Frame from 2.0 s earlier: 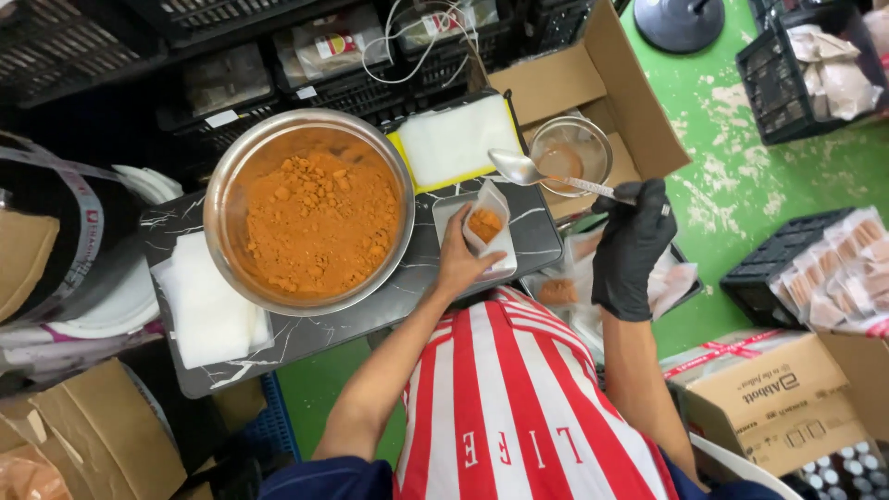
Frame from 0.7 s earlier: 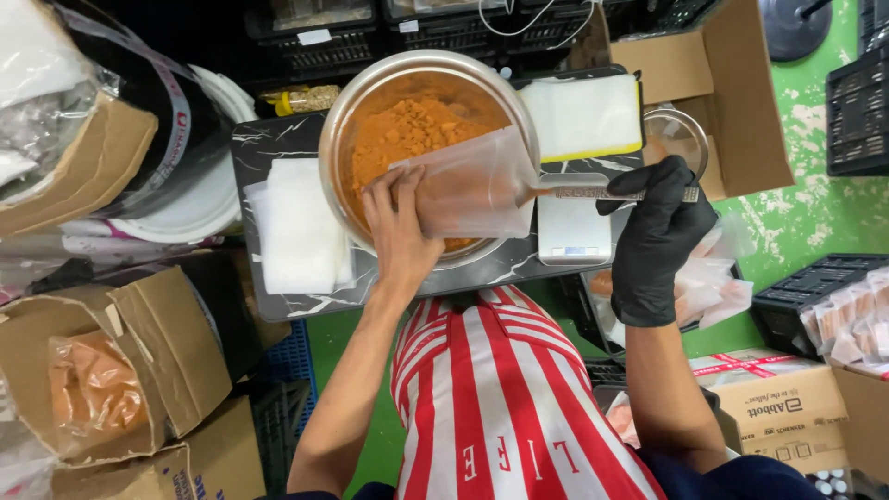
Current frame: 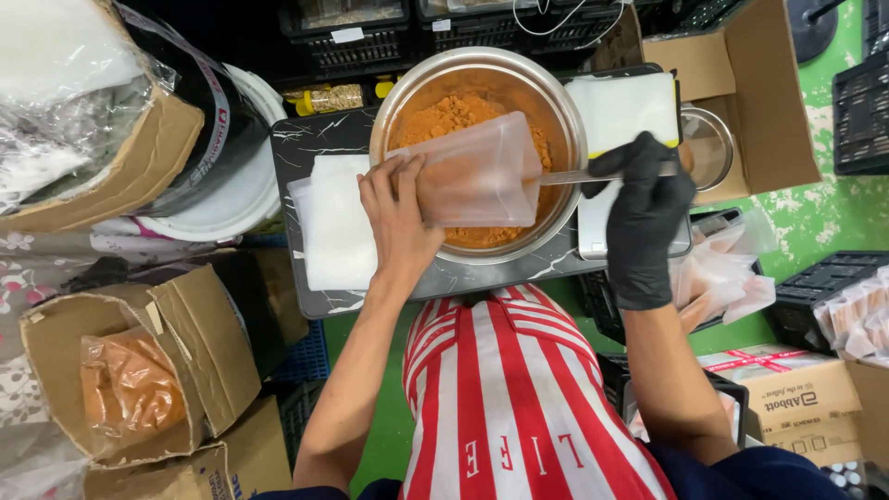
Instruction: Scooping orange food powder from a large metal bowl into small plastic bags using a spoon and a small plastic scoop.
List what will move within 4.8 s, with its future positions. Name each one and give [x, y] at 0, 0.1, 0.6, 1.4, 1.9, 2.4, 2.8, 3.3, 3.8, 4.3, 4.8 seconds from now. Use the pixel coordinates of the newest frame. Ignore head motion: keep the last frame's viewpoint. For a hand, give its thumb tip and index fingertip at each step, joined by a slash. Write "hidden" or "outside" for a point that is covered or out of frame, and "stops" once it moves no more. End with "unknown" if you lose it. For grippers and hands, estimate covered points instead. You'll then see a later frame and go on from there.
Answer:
metal spoon: [567, 176] [546, 183] [533, 184] [530, 205] [585, 190] [569, 154] [777, 154] [837, 178] [845, 181] [827, 175] [519, 171]
translucent plastic zip bag: [469, 174] [471, 178] [462, 183] [466, 197] [432, 185] [439, 207] [643, 210] [675, 205] [675, 205] [669, 201] [639, 216]
left hand: [418, 217]/[422, 158] [421, 221]/[427, 159] [407, 233]/[414, 166] [406, 232]/[416, 181] [385, 235]/[383, 181] [441, 248]/[414, 209] [636, 232]/[639, 189] [658, 253]/[623, 198] [650, 244]/[637, 227] [651, 224]/[644, 226] [580, 209]/[567, 225]
right hand: [653, 139]/[604, 163] [623, 139]/[578, 179] [618, 152]/[569, 179] [616, 179]/[568, 199] [690, 180]/[644, 183] [578, 176]/[571, 167] [822, 175]/[797, 167] outside/[861, 195] outside/[866, 198] [884, 200]/[849, 198] [593, 205]/[588, 195]

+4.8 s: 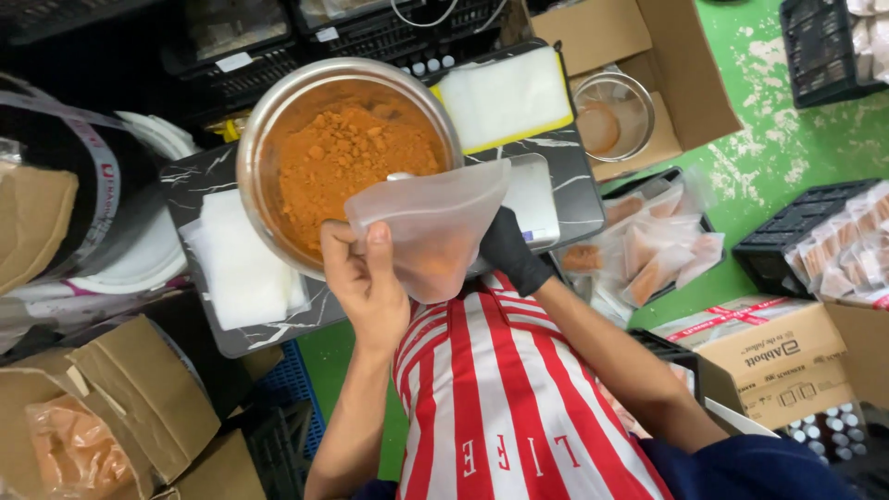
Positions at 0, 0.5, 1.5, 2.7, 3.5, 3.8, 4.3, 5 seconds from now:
metal spoon: [404, 176] [377, 165] stops
translucent plastic zip bag: [431, 229] [328, 275] [173, 318] [665, 305] hidden hidden hidden hidden
translucent plastic zip bag: hidden hidden hidden hidden [487, 141] [409, 194] [235, 277] [228, 190]
left hand: [373, 230]/[372, 246] [258, 269]/[267, 284] [99, 317]/[172, 321] unknown
right hand: [483, 199]/[480, 189] [399, 242]/[407, 222] [198, 307]/[210, 291] [688, 306]/[694, 308] [536, 187]/[536, 174] [464, 175]/[478, 154] [292, 297]/[301, 310] [295, 231]/[319, 248]

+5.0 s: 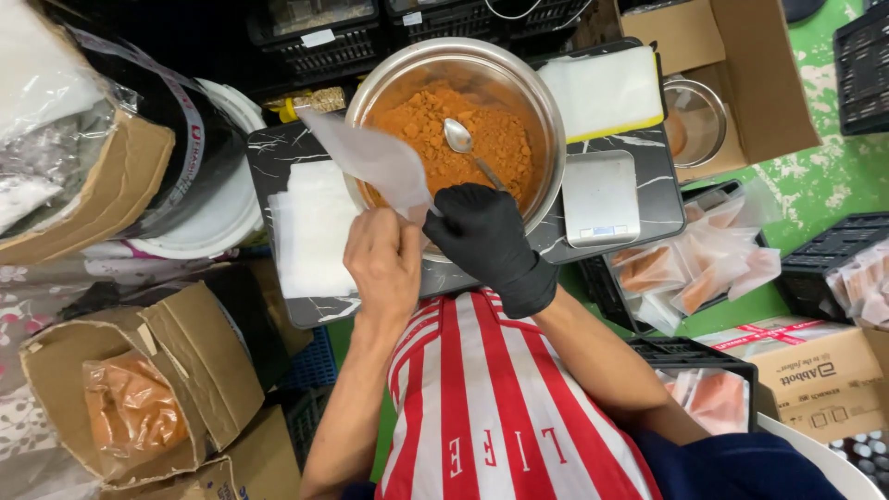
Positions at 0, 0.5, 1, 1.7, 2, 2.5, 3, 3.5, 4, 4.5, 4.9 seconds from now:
metal spoon: [476, 158] [476, 158] [476, 158] [476, 158] [476, 158] [476, 158] [476, 158] [480, 161] [512, 143] [504, 114] [473, 139]
translucent plastic zip bag: [375, 160] [380, 109] [439, 135] [441, 161] [446, 174] [422, 295] [366, 336] [339, 303] [354, 279] [350, 256] [358, 237]
left hand: [399, 223]/[406, 251] [428, 201]/[427, 187] [435, 158]/[409, 128] [367, 155]/[348, 151] [367, 174]/[365, 185] [375, 297]/[424, 235] [403, 348]/[427, 289] [334, 282]/[338, 243] [329, 253]/[335, 214] [320, 244]/[312, 200] [332, 225]/[310, 202]
right hand: [429, 206]/[453, 224] [472, 158]/[475, 189] [486, 115]/[486, 135] [493, 144]/[509, 175] [490, 154]/[515, 186] [445, 287]/[463, 290] [394, 346]/[408, 322] [497, 199]/[513, 187] [526, 139]/[527, 142] [531, 119]/[520, 115] [499, 126]/[488, 131]

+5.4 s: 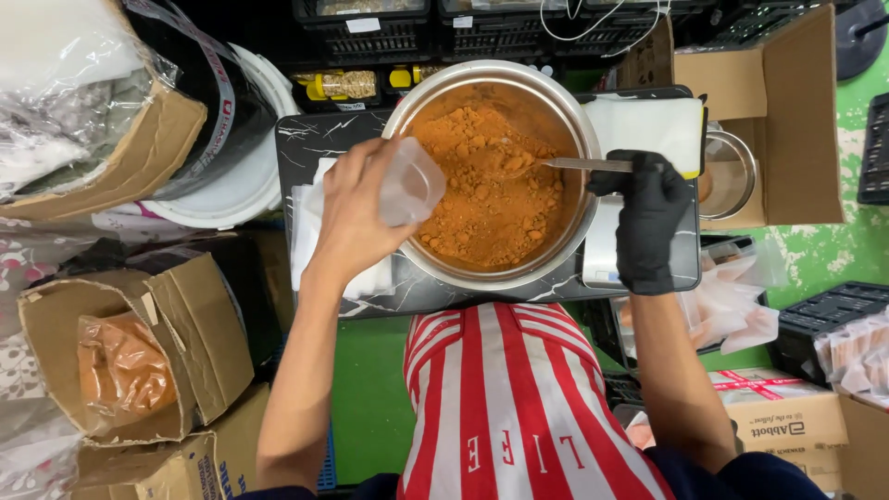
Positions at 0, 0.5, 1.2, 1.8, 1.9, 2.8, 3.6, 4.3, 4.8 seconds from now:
metal spoon: [572, 162] [552, 184] [508, 169] [561, 152] [565, 157] [504, 138] [537, 143] [636, 102] [509, 173]
translucent plastic zip bag: [393, 183] [489, 153] [312, 222] [407, 181] [435, 176] [357, 193] [383, 170] [473, 129] [336, 172]
left hand: [420, 225]/[400, 145] [516, 207]/[497, 112] [334, 229]/[269, 170] [433, 220]/[408, 151] [457, 219]/[440, 144] [382, 206]/[323, 144] [405, 202]/[366, 134] [497, 162]/[467, 91] [379, 188]/[310, 126]
right hand: [643, 155]/[621, 159] [589, 192]/[572, 188] [541, 161]/[525, 164] [658, 137]/[624, 140] [663, 135]/[628, 142] [531, 129]/[522, 135] [589, 129]/[569, 133] [706, 110]/[669, 115] [527, 157]/[516, 165]

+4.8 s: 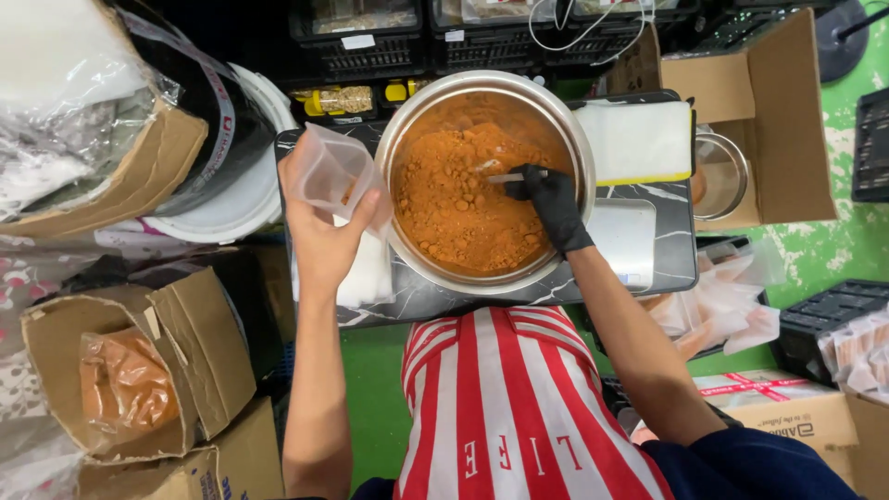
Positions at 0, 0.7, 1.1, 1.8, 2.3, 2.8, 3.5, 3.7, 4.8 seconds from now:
metal spoon: [506, 178] [573, 133] [599, 147] [544, 221] [531, 188] [512, 215] [568, 150] [596, 138] [510, 202]
translucent plastic zip bag: [338, 178] [421, 169] [487, 155] [358, 195] [351, 210] [354, 212] [410, 185] [436, 175] [371, 220]
left hand: [380, 193]/[311, 134] [435, 206]/[414, 135] [502, 189]/[483, 117] [394, 209]/[328, 149] [386, 220]/[318, 170] [391, 226]/[326, 173] [438, 207]/[392, 144] [458, 203]/[421, 136] [398, 228]/[337, 175]
right hand: [523, 162]/[513, 170] [628, 103]/[609, 111] [648, 142]/[619, 145] [554, 193]/[543, 205] [581, 168]/[559, 178] [541, 199]/[521, 206] [642, 120]/[607, 133] [681, 100]/[641, 114] [539, 194]/[520, 196]

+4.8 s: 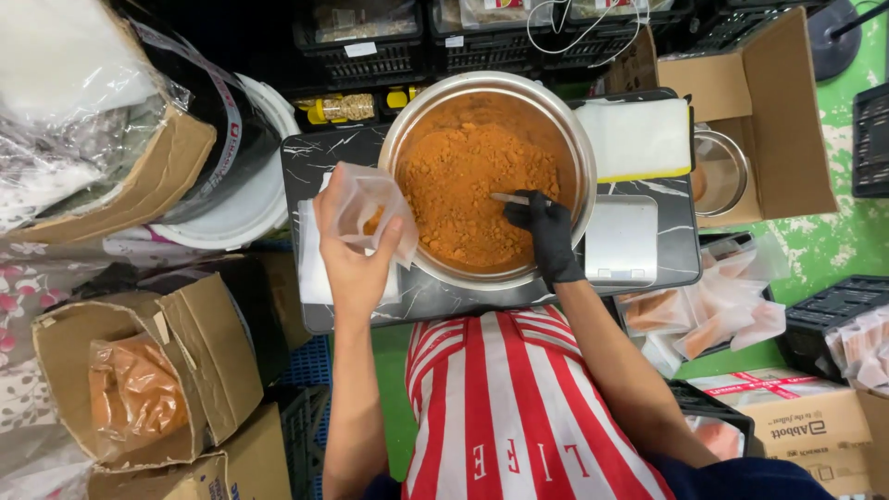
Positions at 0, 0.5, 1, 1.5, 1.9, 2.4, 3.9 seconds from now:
metal spoon: [510, 199] [532, 178] [593, 155] [618, 137] [508, 189] [501, 203] [607, 185]
translucent plastic zip bag: [372, 212] [394, 200] [463, 170] [427, 173] [368, 202] [380, 207] [440, 188]
left hand: [399, 220]/[338, 169] [423, 213]/[367, 157] [493, 205]/[466, 125] [455, 190]/[402, 139] [395, 205]/[323, 164] [407, 212]/[340, 170] [464, 194]/[426, 141]
right hand: [537, 190]/[519, 192] [587, 166]/[566, 168] [631, 135]/[617, 140] [680, 153]/[646, 141] [534, 193]/[522, 185] [531, 203]/[516, 198] [663, 217]/[645, 199]

